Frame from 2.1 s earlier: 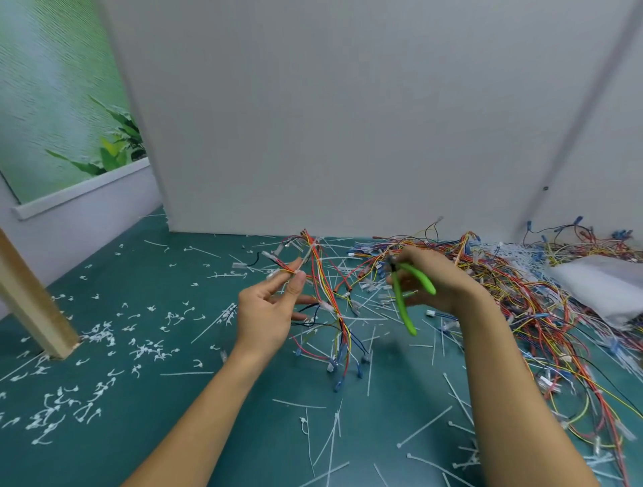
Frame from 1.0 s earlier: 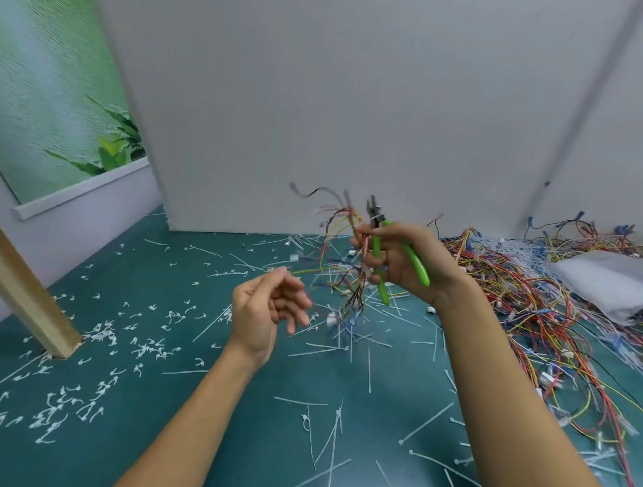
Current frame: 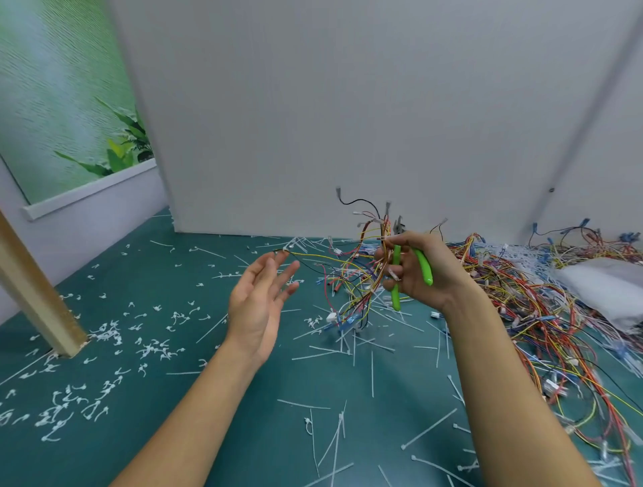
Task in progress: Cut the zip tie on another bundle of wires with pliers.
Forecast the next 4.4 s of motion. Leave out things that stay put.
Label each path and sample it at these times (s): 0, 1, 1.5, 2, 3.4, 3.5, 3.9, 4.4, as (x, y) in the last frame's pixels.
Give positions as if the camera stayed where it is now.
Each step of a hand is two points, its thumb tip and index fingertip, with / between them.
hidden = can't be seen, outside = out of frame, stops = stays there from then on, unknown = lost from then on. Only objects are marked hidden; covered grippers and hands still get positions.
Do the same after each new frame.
green-handled cutting pliers: (405, 258) (400, 264) (387, 309) (371, 315) (381, 307) (382, 307) (391, 301) (420, 293)
bundle of multicolored wires: (360, 273) (348, 303) (335, 306) (333, 316) (345, 325) stops
left hand: (274, 262)/(278, 256) (306, 280)/(303, 266) (320, 289)/(316, 279) (333, 303)/(332, 293) (352, 320)/(350, 322) (352, 320)/(350, 322) (352, 316)/(346, 316) (326, 293)/(323, 299)
right hand: (386, 244)/(386, 247) (387, 271)/(385, 265) (381, 282)/(359, 292) (356, 312)/(332, 301) (354, 315)/(360, 300) (354, 315)/(360, 300) (363, 308)/(367, 294) (390, 293)/(396, 283)

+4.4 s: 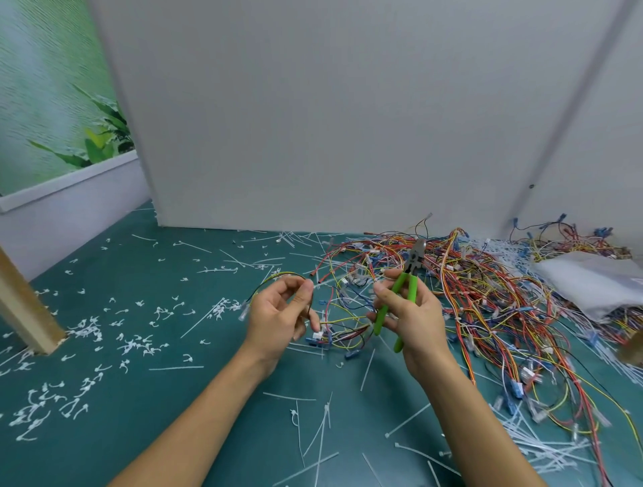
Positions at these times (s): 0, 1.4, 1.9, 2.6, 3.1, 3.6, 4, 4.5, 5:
green-handled cutting pliers: (405, 286) (342, 316) (342, 315) (339, 319) (339, 319) (338, 320) (338, 320) (339, 322) (339, 325)
bundle of multicolored wires: (337, 316) (312, 317) (313, 317) (314, 320) stops
left hand: (312, 286)/(309, 293) (299, 277)/(299, 280) (306, 282)/(310, 285) (306, 281)/(308, 284) (307, 285)/(310, 290) (311, 287)/(315, 293) (316, 290)/(320, 298) stops
right hand: (376, 286)/(381, 276) (333, 324)/(330, 313) (331, 321)/(332, 312) (323, 323)/(326, 324) (326, 322)/(322, 324) (322, 323)/(322, 329) (322, 322)/(324, 333) (321, 323)/(331, 337) (320, 324)/(333, 341)

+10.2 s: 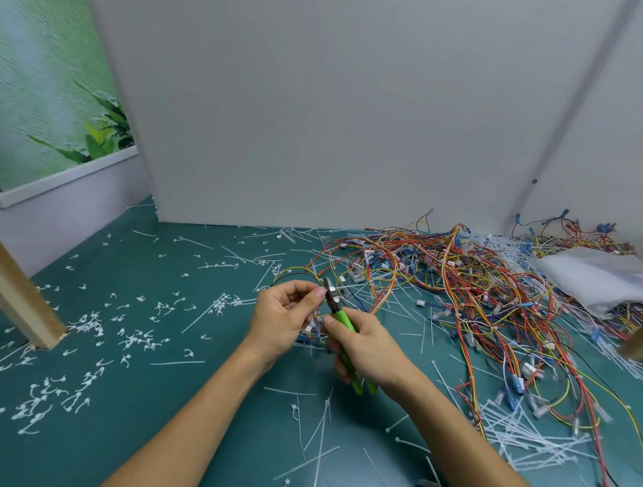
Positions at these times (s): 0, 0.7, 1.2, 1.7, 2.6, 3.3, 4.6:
right hand: (324, 316)/(334, 337) (324, 317)/(335, 336) (320, 326)/(322, 332) (323, 317)/(330, 330) (321, 322)/(326, 333) (323, 321)/(329, 334) (327, 313)/(330, 326)

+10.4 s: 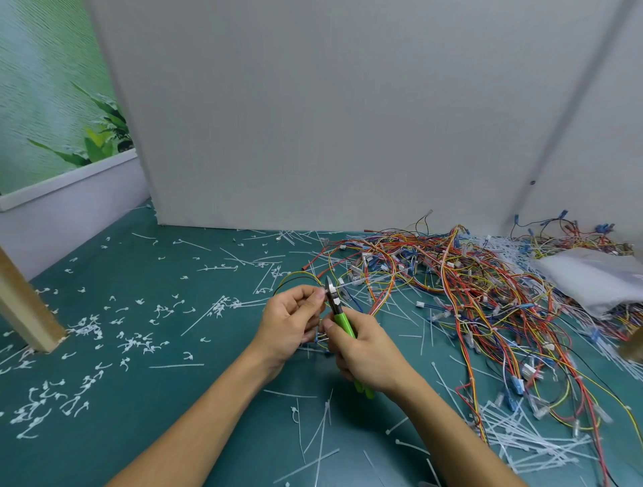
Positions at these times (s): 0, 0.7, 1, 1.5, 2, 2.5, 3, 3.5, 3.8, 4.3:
right hand: (323, 321)/(331, 338) (324, 322)/(328, 336) (321, 324)/(326, 335) (323, 322)/(330, 338) (322, 324)/(327, 336) (321, 324)/(325, 336) (323, 321)/(327, 335) (318, 331)/(321, 336) (320, 326)/(326, 339) (325, 337)/(322, 339)

